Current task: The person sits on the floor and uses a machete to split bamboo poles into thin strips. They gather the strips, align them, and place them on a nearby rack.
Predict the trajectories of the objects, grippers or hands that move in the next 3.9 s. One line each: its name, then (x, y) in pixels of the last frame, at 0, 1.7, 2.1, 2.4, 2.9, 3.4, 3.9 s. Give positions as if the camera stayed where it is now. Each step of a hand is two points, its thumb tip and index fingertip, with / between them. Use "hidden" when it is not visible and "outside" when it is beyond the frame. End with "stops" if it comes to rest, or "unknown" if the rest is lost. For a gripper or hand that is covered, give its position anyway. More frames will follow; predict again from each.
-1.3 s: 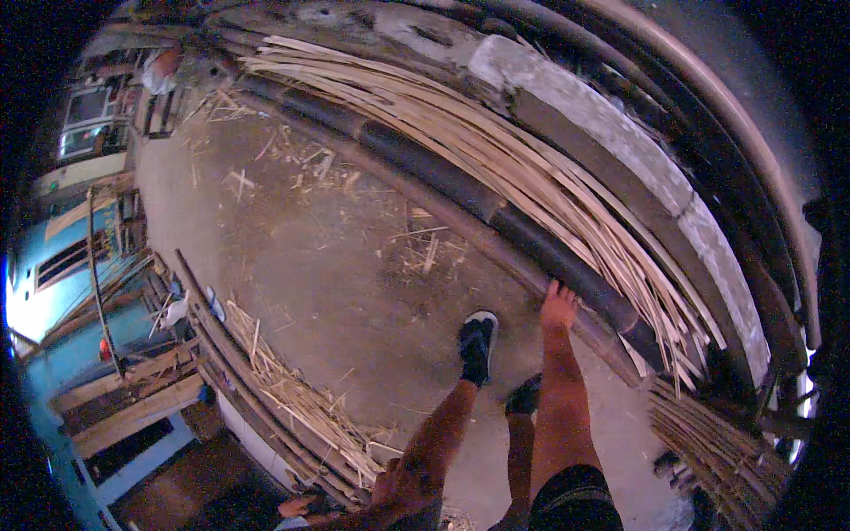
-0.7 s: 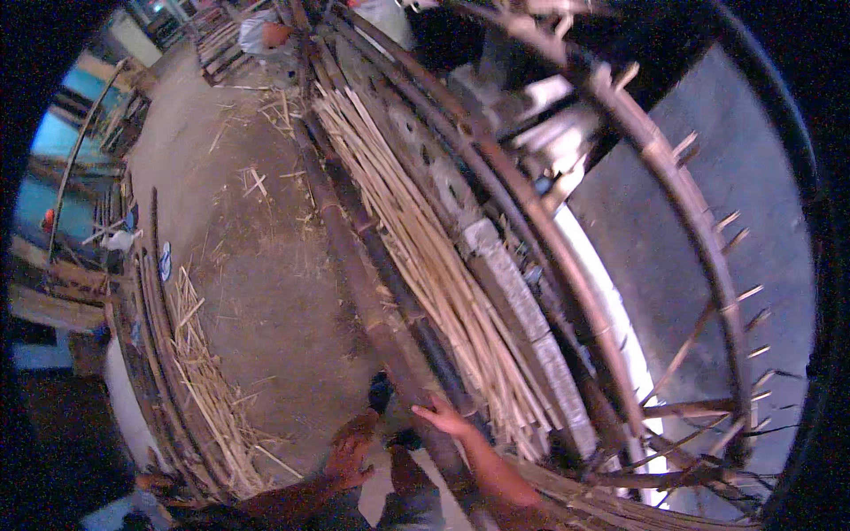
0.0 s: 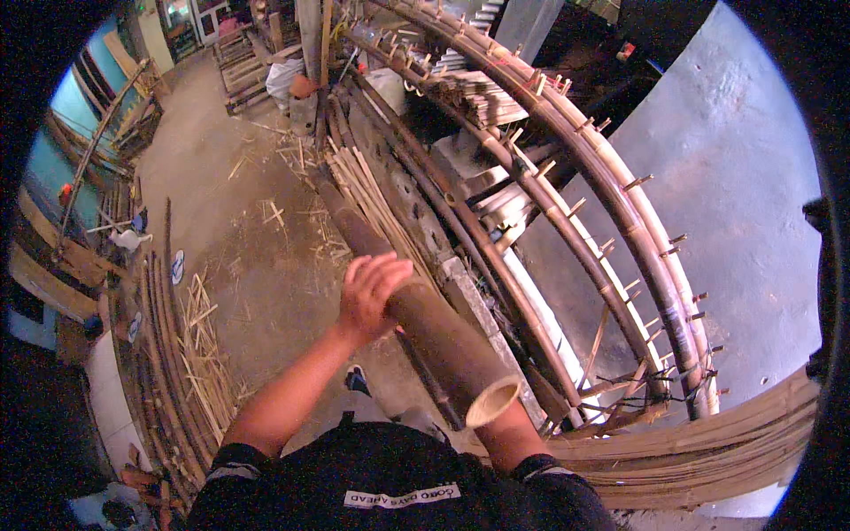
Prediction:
thick brown bamboo pole: (372, 250) (203, 191) (214, 185) (222, 192) (176, 208) (150, 183) (179, 139)
dark-bladed machete: hidden hidden (512, 186) (373, 218) (239, 206) (250, 185) (278, 146)
left hand: (404, 302)/(408, 274) (117, 262)/(98, 253) (108, 269)/(91, 255) (120, 300)/(98, 266) (77, 304)/(72, 283) (41, 237)/(37, 247) (87, 154)/(88, 141)
right hand: (428, 293)/(404, 304) (507, 163)/(517, 160) (497, 209)/(503, 217) (372, 222)/(376, 215) (262, 221)/(261, 213) (262, 203)/(271, 197) (283, 160)/(291, 155)

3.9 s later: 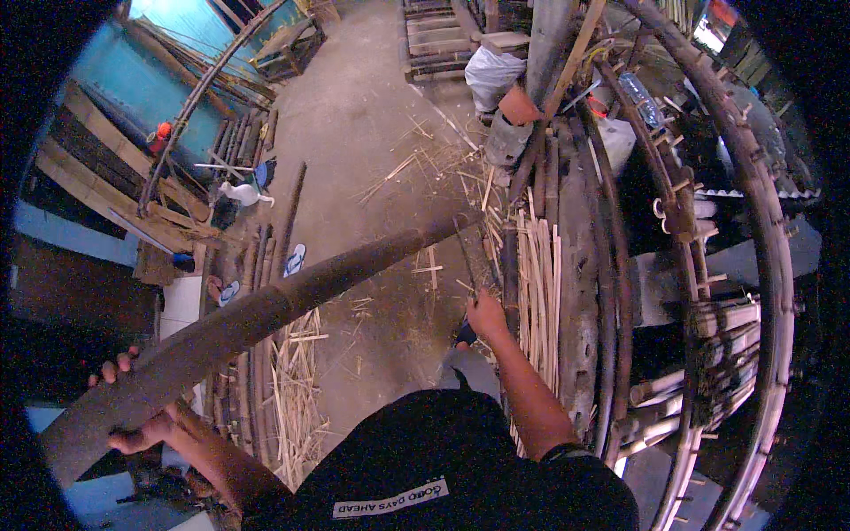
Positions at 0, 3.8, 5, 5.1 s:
thick brown bamboo pole: (286, 300) hidden (213, 175) (190, 242)
dark-bladed machete: (467, 263) (435, 222) (471, 200) (489, 207)
right hand: (468, 301)/(482, 287) (439, 193)/(423, 214) (471, 169)/(457, 189) (482, 179)/(471, 196)

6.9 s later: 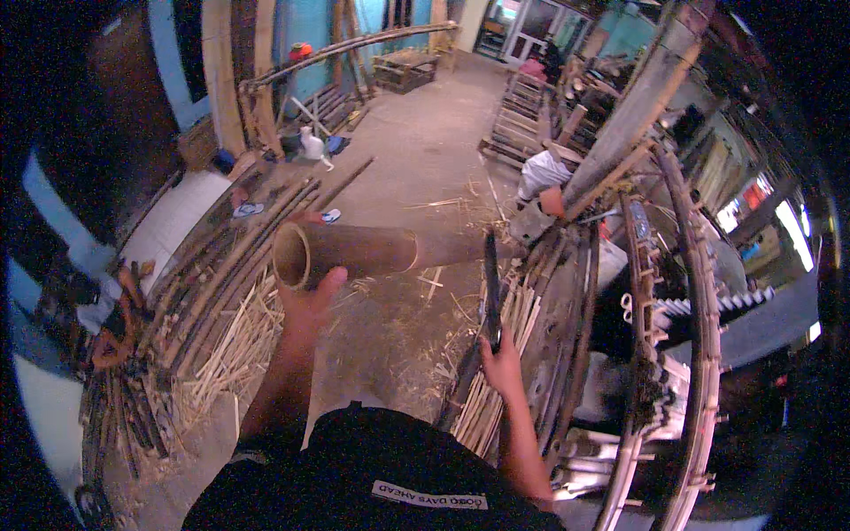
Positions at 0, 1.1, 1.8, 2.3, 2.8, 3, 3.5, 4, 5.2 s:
thick brown bamboo pole: (385, 251) (355, 288) (347, 274) (428, 352) (518, 393) (518, 390) (500, 393) (505, 381) (520, 388)
dark-bladed machete: (493, 292) (410, 273) (434, 426) (449, 427) hidden hidden hidden (547, 321) (574, 335)
left hand: (342, 271)/(309, 225) (338, 326)/(312, 278) (312, 315)/(287, 267) (434, 427)/(418, 374) (525, 450)/(545, 386) (506, 453)/(564, 395) (490, 473)/(495, 440) (498, 467)/(499, 425) (514, 436)/(544, 399)
right hand: (486, 341)/(498, 330) (427, 337)/(437, 324) (420, 449)/(436, 449) (444, 440)/(478, 426) (512, 393)/(556, 368) (514, 391)/(549, 362) (491, 423)/(518, 394) (498, 413)/(523, 378) (521, 402)/(549, 370)

